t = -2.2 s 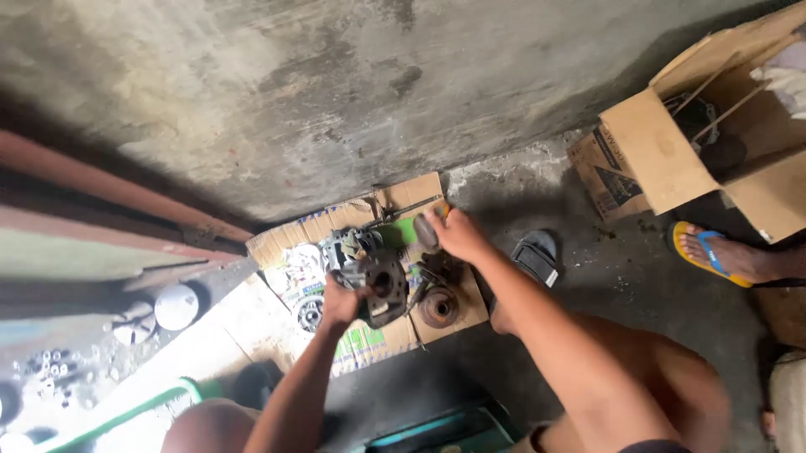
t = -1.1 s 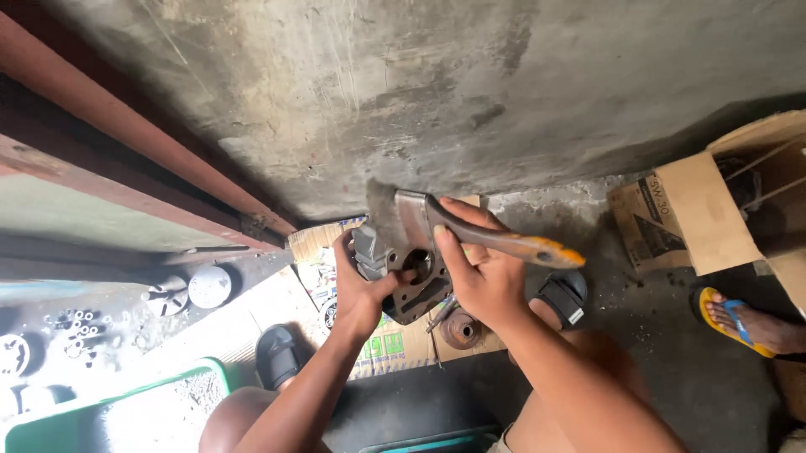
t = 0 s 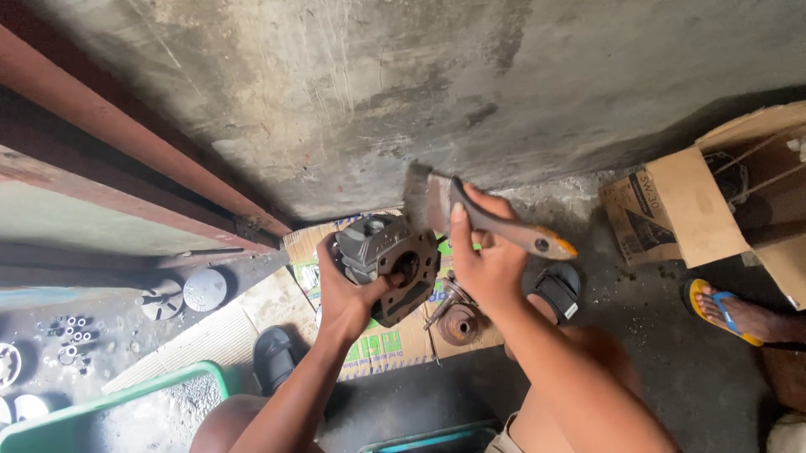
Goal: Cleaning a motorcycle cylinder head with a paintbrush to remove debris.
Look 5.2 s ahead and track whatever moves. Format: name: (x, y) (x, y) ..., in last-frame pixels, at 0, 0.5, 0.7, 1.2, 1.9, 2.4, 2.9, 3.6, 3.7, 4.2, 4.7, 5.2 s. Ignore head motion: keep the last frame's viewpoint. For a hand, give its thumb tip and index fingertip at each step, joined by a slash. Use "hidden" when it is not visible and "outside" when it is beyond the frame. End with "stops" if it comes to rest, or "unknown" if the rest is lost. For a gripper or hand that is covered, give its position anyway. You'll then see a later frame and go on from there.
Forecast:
gray metal cylinder head: (388, 266) (383, 259) (390, 254) (377, 251) (382, 251) (398, 253) (389, 253) (406, 250) (404, 250) (399, 253) (394, 252) (404, 257)
paintbrush with orange-tipped handle: (476, 216) (454, 229) (478, 202) (441, 228) (447, 225) (504, 191) (442, 231) (461, 228) (454, 232) (438, 243) (436, 245) (465, 218)
left hand: (407, 279)/(349, 234) (409, 264)/(357, 229) (409, 264)/(354, 229) (403, 258)/(342, 223) (409, 261)/(345, 220) (420, 267)/(361, 222) (415, 261)/(360, 228) (403, 257)/(367, 223) (404, 258)/(367, 224) (410, 261)/(370, 225) (420, 261)/(370, 226) (418, 264)/(371, 228)
right hand: (457, 211)/(461, 191) (430, 225)/(429, 205) (465, 196)/(466, 177) (419, 228)/(420, 207) (428, 224)/(427, 204) (488, 185)/(494, 165) (427, 230)/(429, 209) (450, 217)/(455, 199) (441, 224)/(444, 206) (425, 239)/(425, 220) (419, 238)/(419, 221) (452, 206)/(453, 188)

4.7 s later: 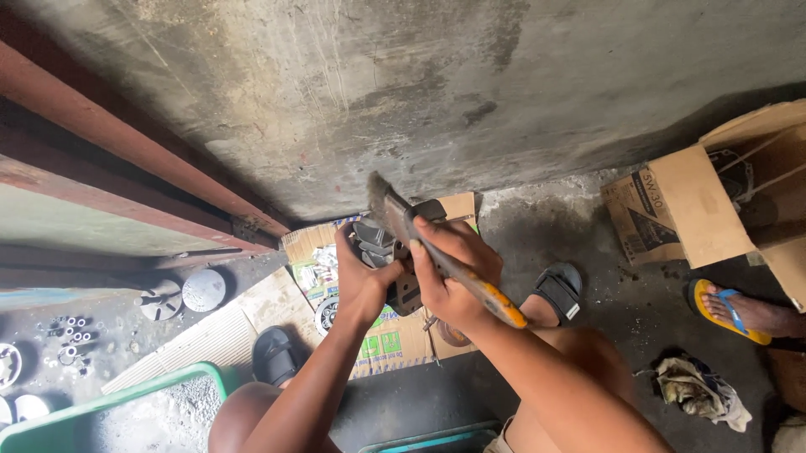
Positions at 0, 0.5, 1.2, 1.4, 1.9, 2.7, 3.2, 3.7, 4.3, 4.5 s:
paintbrush with orange-tipped handle: (432, 248) (461, 220) (448, 226) (457, 216) (436, 228) (458, 216) (405, 265) (466, 212) (445, 236) (429, 245)
left hand: (417, 263)/(367, 227) (415, 266)/(367, 229) (416, 256)/(369, 227) (417, 255)/(366, 223) (409, 253)/(354, 221) (405, 255)/(352, 215) (391, 258)/(353, 220) (398, 258)/(362, 215) (407, 258)/(359, 215) (409, 257)/(360, 218)
right hand: (414, 241)/(414, 223) (448, 208)/(448, 190) (430, 218)/(429, 202) (445, 205)/(444, 187) (419, 220)/(418, 202) (448, 207)/(443, 193) (398, 259)/(381, 251) (458, 208)/(454, 190) (431, 232)/(431, 212) (415, 241)/(417, 219)

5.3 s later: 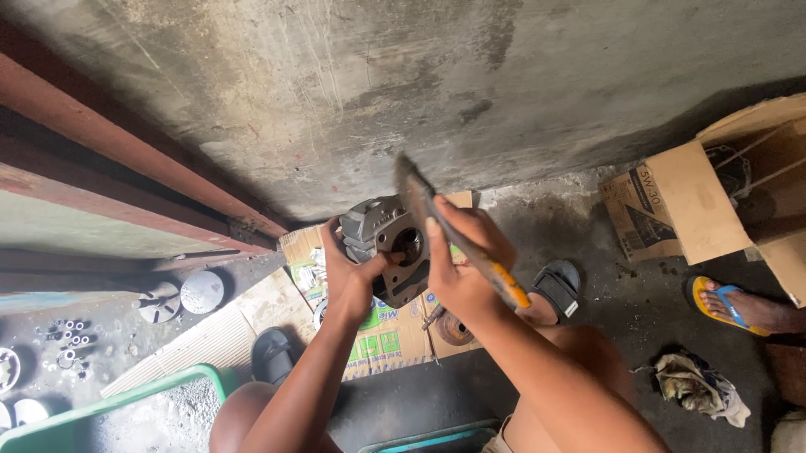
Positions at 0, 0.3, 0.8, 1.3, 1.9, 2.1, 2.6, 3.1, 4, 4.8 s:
gray metal cylinder head: (388, 248) (384, 248) (385, 252) (394, 246) (392, 246) (389, 250) (394, 250) (395, 240) (377, 230) (361, 218)
paintbrush with orange-tipped handle: (451, 229) (435, 236) (450, 227) (481, 201) (464, 213) (445, 224) (460, 205) (479, 202) (482, 209) (466, 218)
left hand: (403, 255)/(349, 215) (408, 257)/(350, 218) (408, 258)/(345, 215) (408, 257)/(348, 214) (404, 257)/(347, 214) (411, 257)/(356, 216) (414, 257)/(357, 216) (385, 246)/(351, 215) (358, 243)/(342, 206) (344, 219)/(330, 202)
right hand: (432, 223)/(435, 204) (419, 231)/(418, 209) (432, 230)/(435, 206) (466, 195)/(471, 170) (443, 203)/(444, 183) (425, 215)/(427, 193) (443, 206)/(443, 180) (463, 194)/(466, 171) (471, 212)/(474, 190) (446, 218)/(449, 198)

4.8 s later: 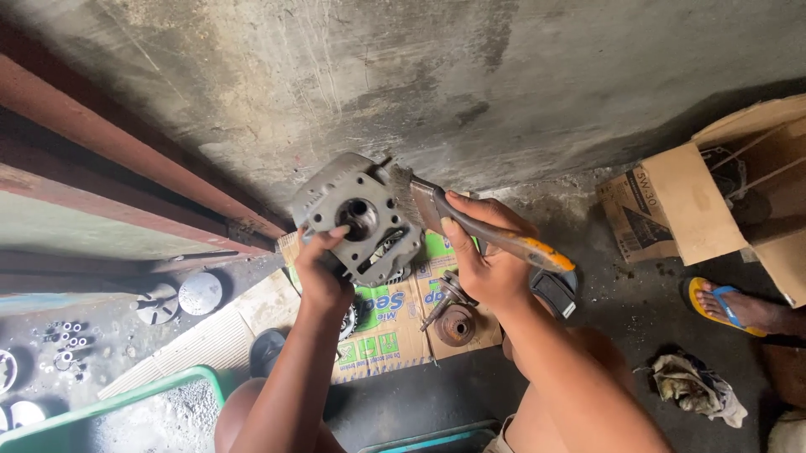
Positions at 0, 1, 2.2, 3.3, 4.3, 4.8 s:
gray metal cylinder head: (359, 219) (341, 208) (364, 221) (378, 230) stops
paintbrush with orange-tipped handle: (463, 219) (431, 259) (521, 191) (474, 206) (465, 217) (498, 210)
left hand: (343, 220)/(329, 203) (326, 216)/(306, 208) (346, 232)/(325, 204) (363, 242)/(331, 201) (364, 247)/(327, 205) (368, 247)/(325, 205)
right hand: (444, 219)/(446, 199) (417, 261)/(409, 242) (503, 180)/(513, 158) (461, 209)/(467, 184) (449, 213)/(456, 191) (478, 202)/(486, 180)

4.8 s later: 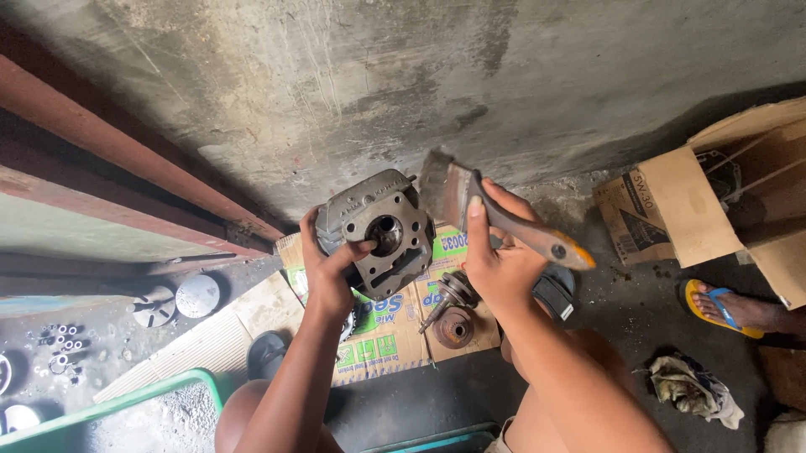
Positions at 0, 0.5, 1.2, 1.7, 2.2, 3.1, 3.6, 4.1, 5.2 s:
gray metal cylinder head: (377, 234) (377, 236) (383, 241) (377, 246) (387, 247) (377, 241) (389, 230) (390, 239) (394, 249)
paintbrush with orange-tipped handle: (495, 213) (469, 233) (492, 208) (444, 247) (486, 209) (475, 226) (512, 196) (482, 220) (457, 239)
left hand: (366, 249)/(323, 207) (377, 249)/(332, 211) (390, 255)/(334, 207) (401, 258)/(341, 210) (404, 260)/(345, 210) (410, 266)/(348, 209) (400, 274)/(345, 204) (405, 280)/(359, 212) (409, 283)/(365, 215)
right hand: (475, 204)/(483, 182) (454, 220)/(460, 203) (478, 201)/(485, 178) (425, 240)/(430, 219) (469, 194)/(475, 178) (455, 216)/(460, 194) (493, 186)/(502, 165) (461, 216)/(464, 196) (441, 235)/(442, 219)

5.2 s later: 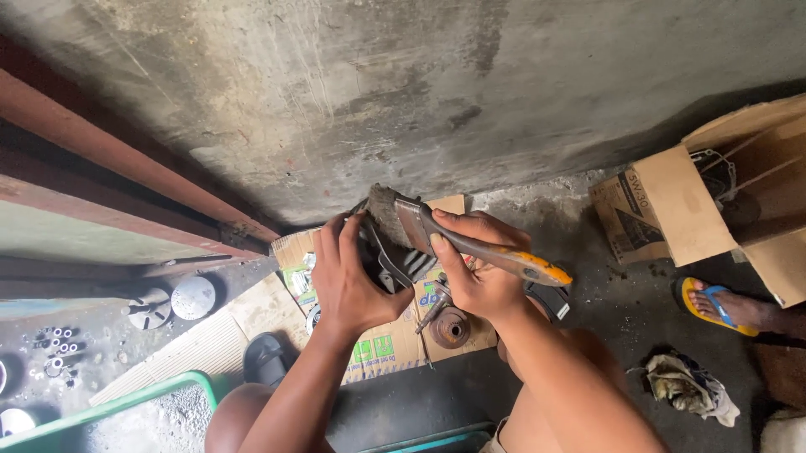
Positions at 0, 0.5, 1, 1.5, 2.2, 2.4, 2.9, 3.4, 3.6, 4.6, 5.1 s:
gray metal cylinder head: (389, 249) (406, 258) (404, 253) (407, 257) (394, 248) (396, 254) (393, 246) (396, 258) (402, 255) (401, 246) (395, 252)
paintbrush with orange-tipped handle: (451, 239) (460, 226) (479, 215) (473, 219) (477, 223) (480, 224) (478, 223) (462, 237) (470, 220) (447, 219) (462, 215)
left hand: (405, 283)/(360, 216) (417, 293)/(384, 229) (420, 291)/(383, 230) (422, 293)/(384, 231) (405, 287)/(357, 223) (408, 286)/(363, 221) (405, 285)/(356, 219) (411, 281)/(366, 222) (415, 284)/(372, 220) (416, 287)/(372, 217) (413, 283)/(364, 217)
right hand: (435, 235)/(436, 219) (443, 217)/(445, 202) (458, 208)/(460, 193) (453, 213)/(460, 191) (454, 220)/(460, 198) (463, 221)/(469, 198) (452, 218)/(457, 201) (443, 232)/(445, 211) (447, 215)/(450, 194) (428, 215)/(424, 199) (437, 211)/(432, 192)

